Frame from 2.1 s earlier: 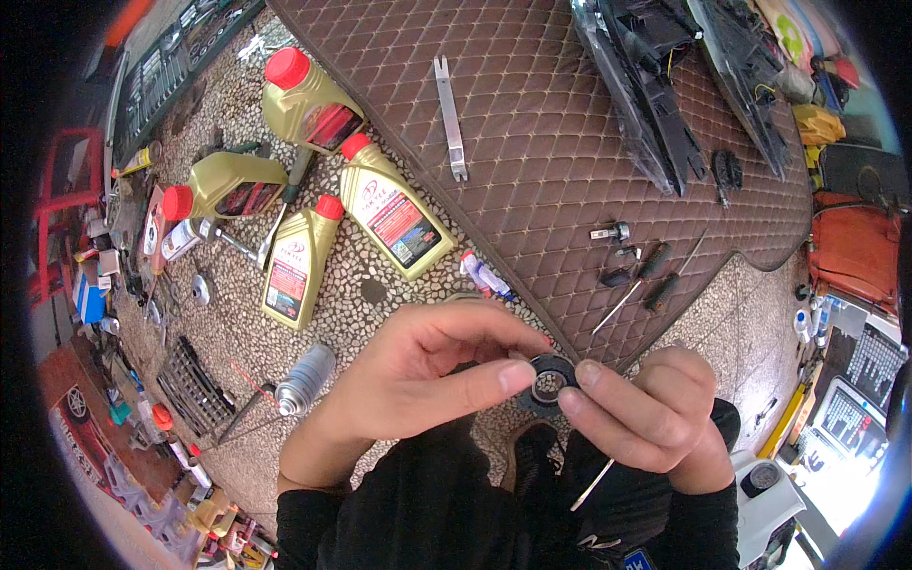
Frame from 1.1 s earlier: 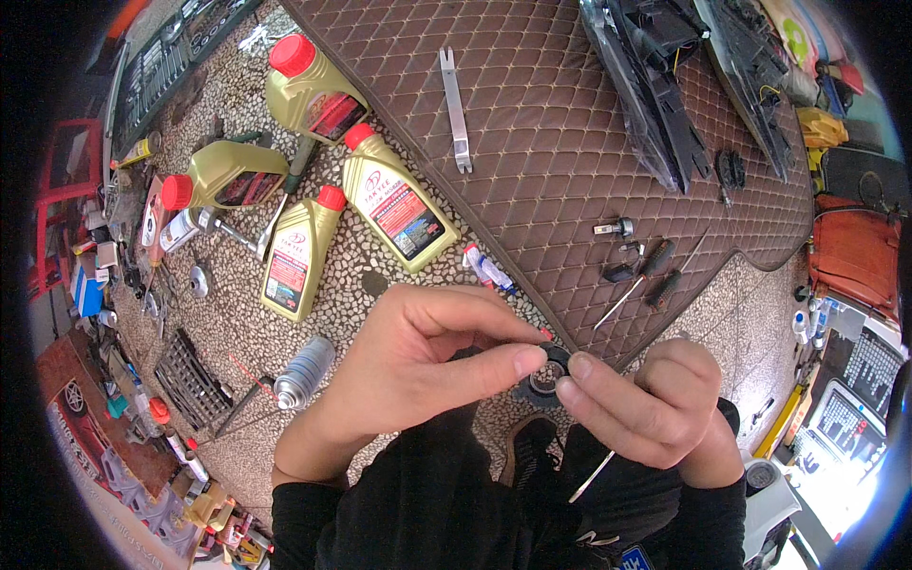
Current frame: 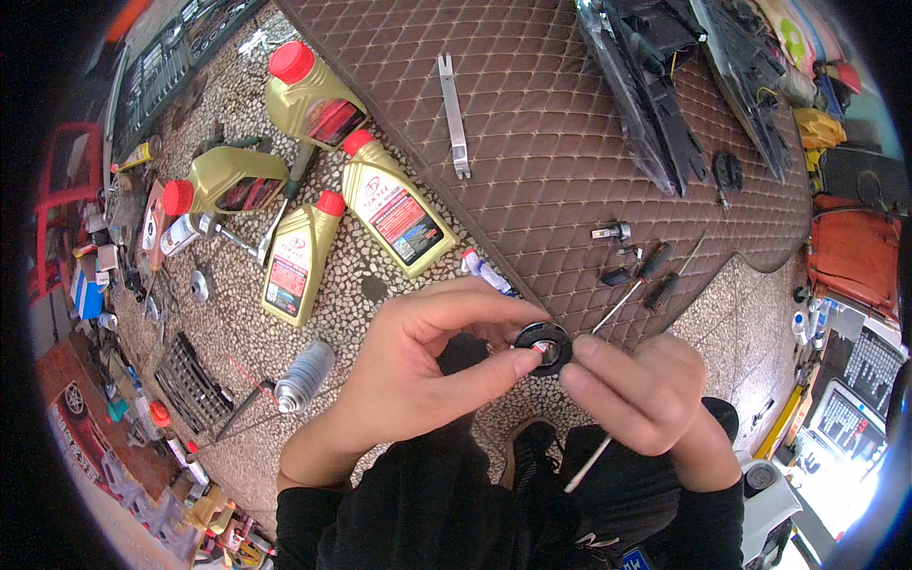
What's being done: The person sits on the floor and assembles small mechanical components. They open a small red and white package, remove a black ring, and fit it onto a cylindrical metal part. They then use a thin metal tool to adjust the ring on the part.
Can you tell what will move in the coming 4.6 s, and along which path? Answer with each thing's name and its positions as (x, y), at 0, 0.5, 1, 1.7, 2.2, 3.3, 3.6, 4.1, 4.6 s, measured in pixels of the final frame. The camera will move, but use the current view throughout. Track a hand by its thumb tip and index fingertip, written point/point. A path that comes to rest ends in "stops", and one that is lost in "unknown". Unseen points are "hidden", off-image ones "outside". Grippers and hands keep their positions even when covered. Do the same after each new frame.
black ring with cylindrical metal insert: (543, 349) (546, 350) (547, 349) (544, 349) (546, 352) (541, 370) (531, 378) (545, 359) (548, 353)
thin screwdriver with blue-black handle: (606, 443) (650, 319) (645, 323) (636, 326) (637, 328) (657, 349) (663, 352) (648, 340) (647, 338)
left hand: (525, 363)/(539, 321) (534, 357)/(543, 322) (533, 355)/(544, 326) (531, 356)/(541, 324) (543, 385)/(546, 313) (541, 403)/(551, 332) (536, 412)/(543, 341) (541, 382)/(553, 317) (543, 387)/(557, 311)
right hand: (586, 383)/(570, 361) (579, 360)/(570, 320) (572, 354)/(572, 328) (569, 348)/(569, 334) (570, 350)/(570, 334) (599, 358)/(574, 353) (603, 362)/(566, 351) (571, 377)/(566, 337) (574, 359)/(564, 326)

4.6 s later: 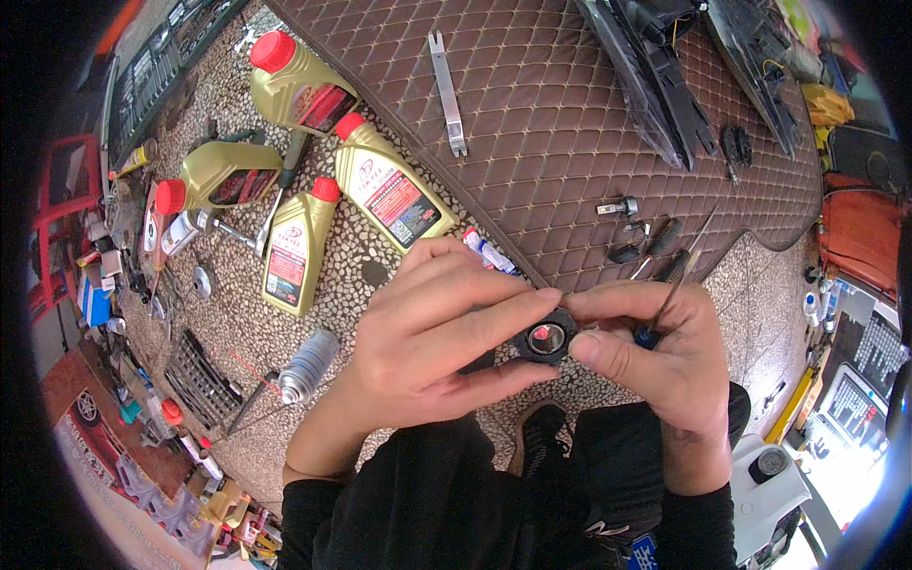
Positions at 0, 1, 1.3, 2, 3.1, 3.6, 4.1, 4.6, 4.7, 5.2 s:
black ring with cylindrical metal insert: (546, 338) (552, 345) (549, 346) (548, 335) (653, 339) (678, 366) (609, 397) (600, 400) (599, 402) (592, 413)
thin screwdriver with blue-black handle: (654, 321) (636, 303) (634, 305) (633, 310) (670, 287) (684, 305) (693, 350) (683, 362) (684, 366) (697, 385)
left hand: (542, 375)/(554, 292) (547, 384)/(560, 305) (542, 383)/(558, 305) (535, 373)/(557, 298) (498, 292)/(508, 214) (486, 284)/(488, 280) (547, 437)/(555, 335) (560, 419)/(582, 374) (557, 422)/(578, 383) (544, 443)/(569, 439)
right hand: (574, 344)/(564, 308) (586, 327)/(556, 315) (581, 327)/(553, 315) (562, 352)/(557, 311) (674, 346)/(629, 325) (699, 376)/(647, 349) (616, 410)/(608, 363) (600, 404)/(597, 363) (599, 408)/(595, 366) (600, 415)/(603, 379)

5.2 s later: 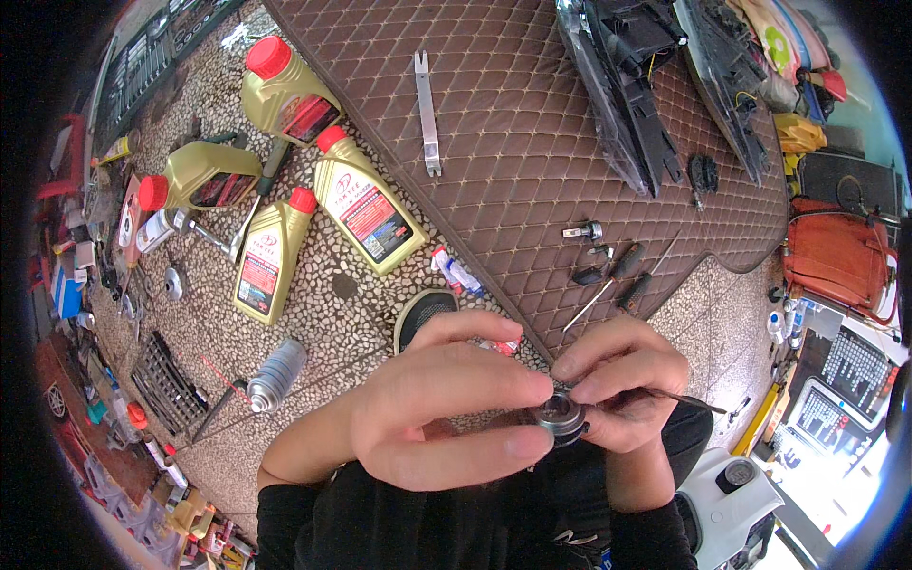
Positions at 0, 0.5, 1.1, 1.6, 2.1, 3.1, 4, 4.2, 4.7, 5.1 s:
black ring with cylindrical metal insert: (559, 418) (559, 417) (541, 412) (538, 401) (539, 384) (523, 376) (476, 320) (479, 317) (479, 313) (470, 322)
thin screwdriver with blue-black handle: (656, 392) (647, 391) (643, 390) (636, 381) (620, 365) (612, 359) (564, 341) (549, 362) (536, 368) (532, 348)
left hand: (514, 446)/(539, 438) (509, 439)/(531, 418) (512, 432)/(524, 370) (512, 421)/(524, 346) (511, 405)/(535, 331) (503, 392)/(520, 326) (468, 338)/(454, 264) (469, 333)/(459, 261) (471, 330)/(461, 259) (462, 337)/(451, 266)
right hand: (565, 421)/(567, 387) (558, 426)/(565, 390) (547, 426)/(562, 386) (541, 417)/(558, 373) (540, 402)/(557, 359) (529, 398)/(545, 329) (560, 350)/(555, 349) (534, 366)/(538, 366) (524, 368)/(526, 366) (505, 350)/(506, 359)

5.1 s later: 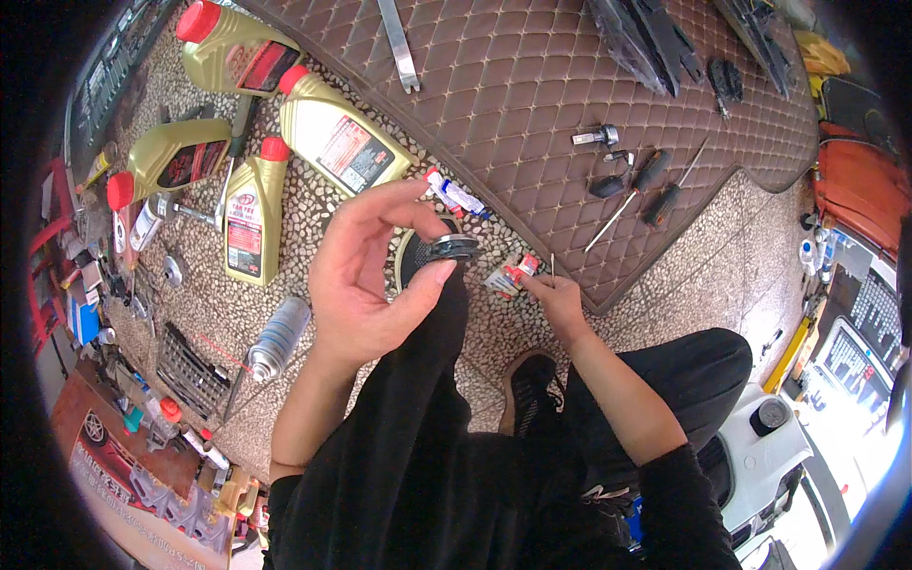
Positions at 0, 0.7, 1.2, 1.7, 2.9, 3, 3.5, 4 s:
black ring with cylindrical metal insert: (453, 248) (356, 216) (257, 265) (311, 176) (339, 143) (339, 143) (334, 151) (315, 185)
thin screwdriver with blue-black handle: (553, 274) (516, 179) (407, 149) (415, 108) (416, 165) (416, 163) (414, 152) (393, 148)
red and white blister package: (512, 276) (435, 186) (293, 200) (327, 153) (356, 138) stops
left hand: (447, 268)/(417, 179) (352, 231)/(310, 165) (255, 271)/(226, 243) (298, 185)/(290, 158) (329, 148)/(321, 124) (329, 148)/(320, 124) (326, 159)/(313, 133) (316, 197)/(283, 159)
right hand: (523, 278)/(525, 288) (478, 187)/(478, 194) (371, 172)/(378, 179) (385, 125)/(407, 130) (415, 168)/(419, 162) (416, 166)/(421, 159) (417, 154)/(421, 146) (404, 150)/(404, 143)

